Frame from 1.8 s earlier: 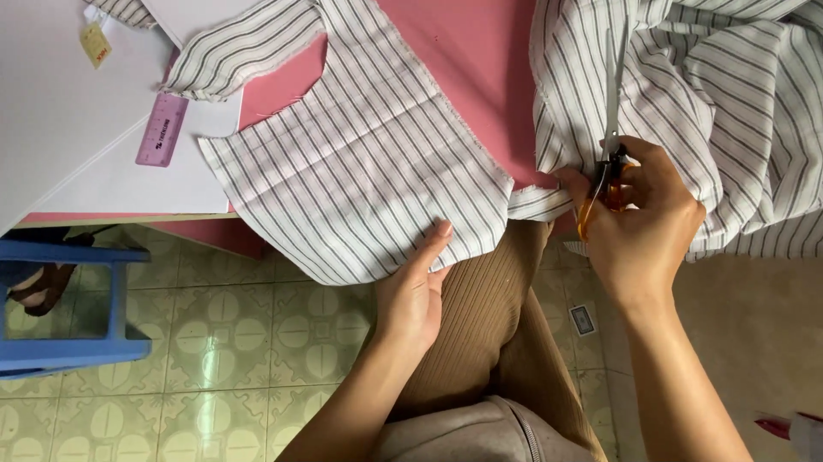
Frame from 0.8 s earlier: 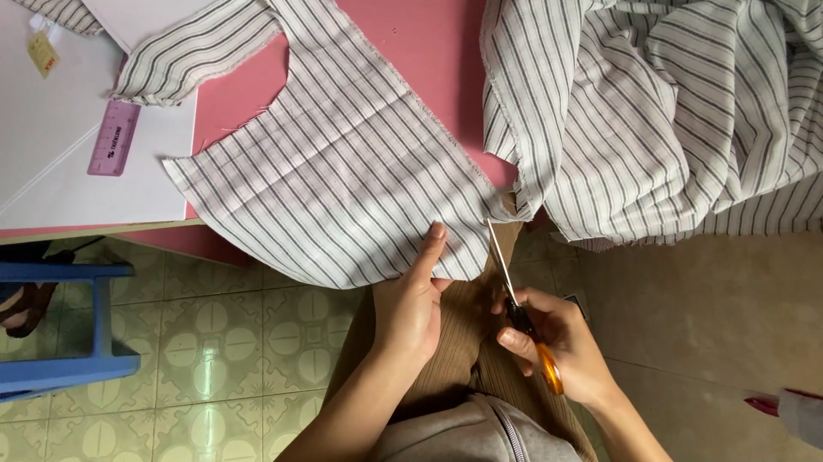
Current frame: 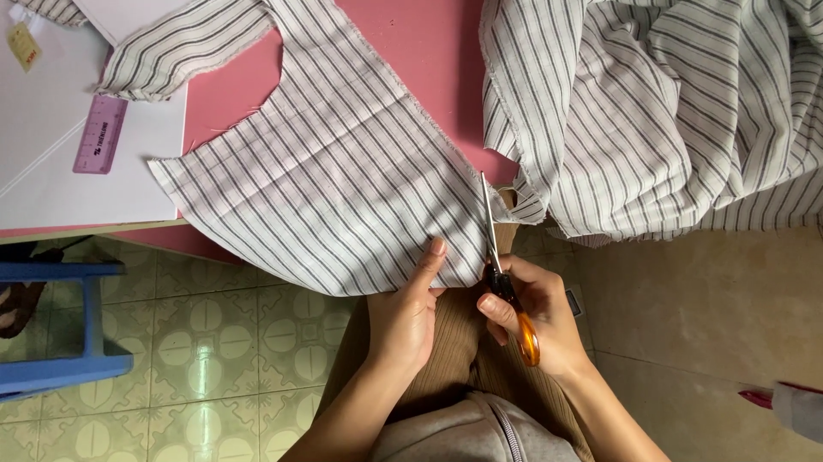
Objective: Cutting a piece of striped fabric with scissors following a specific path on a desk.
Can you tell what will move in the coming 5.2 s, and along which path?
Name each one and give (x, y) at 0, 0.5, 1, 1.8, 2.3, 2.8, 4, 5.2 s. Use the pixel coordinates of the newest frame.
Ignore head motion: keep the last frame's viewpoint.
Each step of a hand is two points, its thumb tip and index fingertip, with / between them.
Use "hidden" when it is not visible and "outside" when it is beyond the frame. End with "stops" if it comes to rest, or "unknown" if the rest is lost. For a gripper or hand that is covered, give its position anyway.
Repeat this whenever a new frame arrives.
orange-handled scissors: (496, 272) (492, 275) (494, 271) (505, 280) (510, 286) (510, 289) (497, 268) (498, 267)
striped fabric piece: (329, 175) (324, 174) (326, 177) (328, 175) (327, 175) (324, 176) (321, 181) (316, 185)
left hand: (441, 252)/(436, 239) (438, 243)/(439, 226) (439, 250)/(444, 232) (435, 255)/(442, 235) (433, 261)/(435, 247) (423, 264)/(433, 246) (420, 273)/(431, 251) (426, 270)/(430, 264)

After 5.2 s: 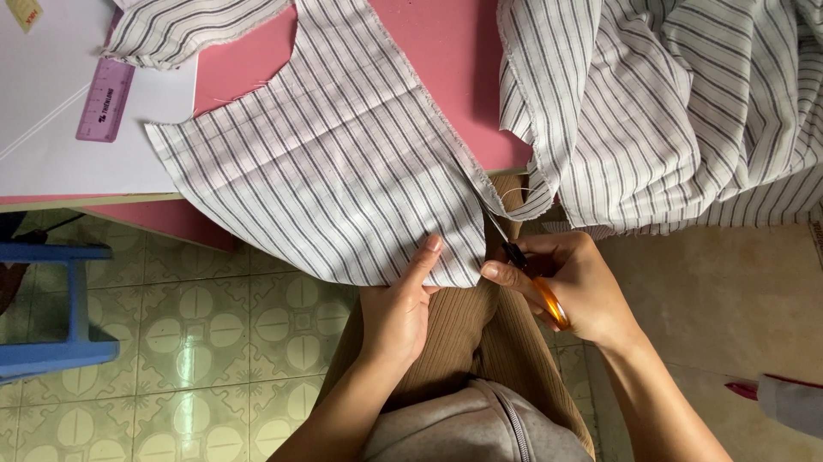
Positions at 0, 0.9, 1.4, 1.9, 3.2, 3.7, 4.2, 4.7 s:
orange-handled scissors: (512, 249) (505, 242) (493, 222) (492, 220) (469, 197) (469, 195) (470, 194) (452, 177)
left hand: (439, 251)/(442, 245) (437, 253)/(425, 226) (437, 251)/(427, 232) (434, 252)/(428, 234) (432, 254)/(427, 237) (435, 248)/(425, 230) (434, 252)/(427, 239) (423, 263)/(439, 241)
right hand: (491, 267)/(493, 269) (482, 258)/(485, 270) (470, 233)/(477, 244) (470, 232)/(479, 234) (434, 214)/(485, 246) (435, 217)/(476, 245) (438, 210)/(471, 242) (410, 190)/(430, 104)

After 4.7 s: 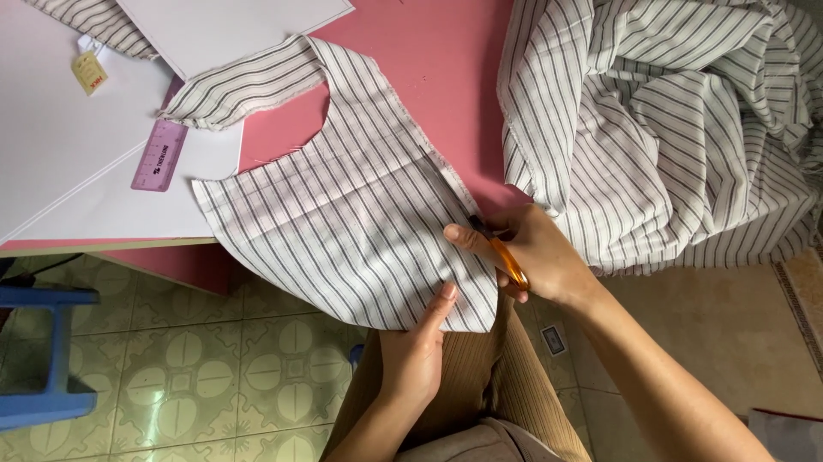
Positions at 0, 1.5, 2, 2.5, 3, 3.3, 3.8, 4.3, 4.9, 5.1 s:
orange-handled scissors: (477, 223) (468, 230) (466, 231) (464, 222) (463, 224) stops
striped fabric piece: (358, 212) (356, 215) (355, 215) (355, 219) (355, 225) (354, 227) stops
left hand: (442, 300)/(451, 280) (438, 308)/(448, 286) (438, 307)/(447, 286) (439, 321)/(451, 297) (436, 335)/(450, 311) (437, 330)/(453, 307) (435, 326)/(450, 304) stops
right hand: (446, 234)/(454, 163) (443, 247)/(475, 274) (443, 250)/(473, 280) (433, 233)/(468, 265) (434, 238)/(482, 265) (434, 241)/(480, 269) (433, 240)/(488, 276) stops

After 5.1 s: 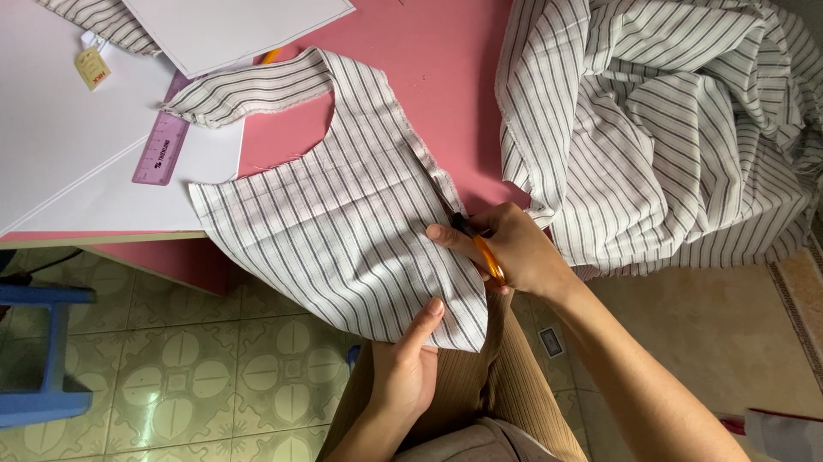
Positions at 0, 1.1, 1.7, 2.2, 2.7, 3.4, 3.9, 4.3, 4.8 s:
orange-handled scissors: (458, 222) (456, 222) (459, 222) (624, 44) (536, 235) (477, 59) (654, 169) (557, 230) (507, 279)
striped fabric piece: (347, 222) (349, 226) (341, 228) outside (311, 164) (231, 61) (391, 121) (350, 122) (347, 138)
left hand: (431, 315)/(442, 297) (436, 327)/(447, 306) (384, 300)/(382, 279) outside (233, 158)/(199, 125) outside (314, 154)/(246, 65) (238, 143)/(160, 80) (419, 216)/(424, 208)
right hand: (434, 237)/(485, 267) (423, 233)/(473, 272) (437, 231)/(463, 245) (576, 36)/(595, 120) (516, 253)/(520, 281) (474, 100)/(464, 72) (617, 171)/(622, 177) (541, 248)/(535, 261) (486, 284)/(500, 313)

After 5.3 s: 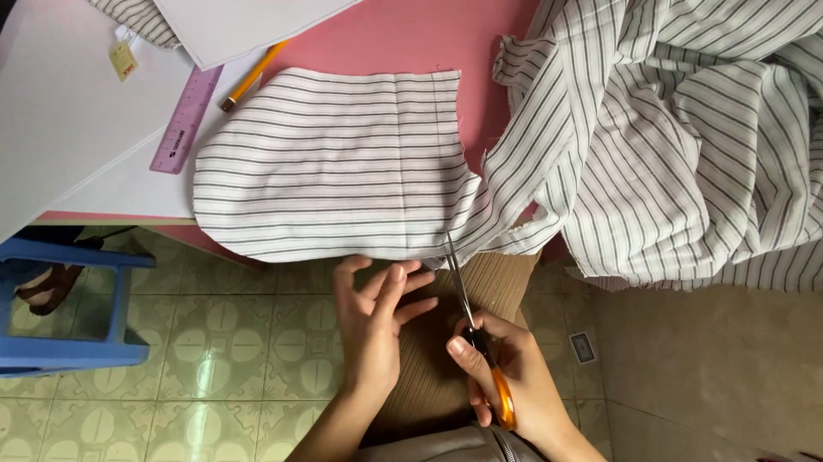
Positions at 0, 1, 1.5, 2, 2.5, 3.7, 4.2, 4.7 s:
orange-handled scissors: (476, 336) (481, 349) (468, 341) (456, 328) (457, 326) (474, 336) (479, 340) (483, 327)
striped fabric piece: (337, 167) (344, 180) (333, 189) (324, 183) (322, 184) (336, 189) (342, 192) (349, 197)
left hand: (396, 271)/(372, 261) (452, 239)/(438, 233) (428, 244)/(418, 237) (416, 231)/(403, 226) (420, 232)/(412, 226) (438, 235)/(420, 225) (447, 243)/(424, 228) (454, 250)/(439, 245)
right hand: (447, 342)/(453, 350) (452, 360)/(458, 368) (438, 356)/(443, 352) (423, 342)/(431, 332) (426, 340)/(433, 333) (440, 346)/(449, 344) (444, 353)/(458, 348) (452, 340)/(463, 342)

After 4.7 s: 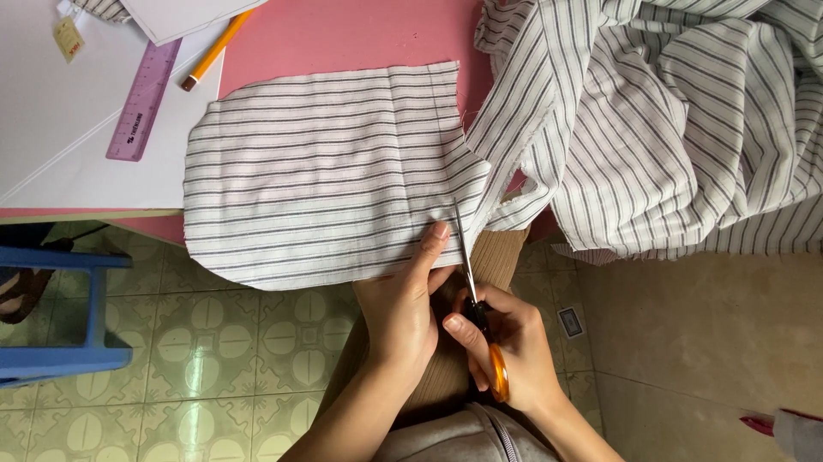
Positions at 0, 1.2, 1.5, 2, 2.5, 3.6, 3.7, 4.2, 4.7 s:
orange-handled scissors: (476, 307) (479, 299) (483, 294) (477, 270) (476, 266) (476, 268) (478, 268) (476, 252) (491, 247)
striped fabric piece: (328, 177) (334, 180) (337, 182) (335, 182) (333, 182) (334, 183) (335, 182) (335, 191) (349, 185)
left hand: (443, 227)/(426, 224) (452, 232)/(428, 225) (458, 236)/(428, 220) (453, 239)/(433, 232) (453, 239)/(424, 225) (454, 239)/(431, 227) (451, 236)/(431, 233) (459, 253)/(439, 245) (392, 274)/(393, 307)
right hand: (445, 321)/(456, 323) (445, 308)/(455, 319) (456, 303)/(458, 316) (448, 277)/(458, 296) (445, 276)/(464, 296) (444, 282)/(465, 299) (447, 274)/(457, 293) (447, 258)/(475, 293) (464, 252)/(486, 286)

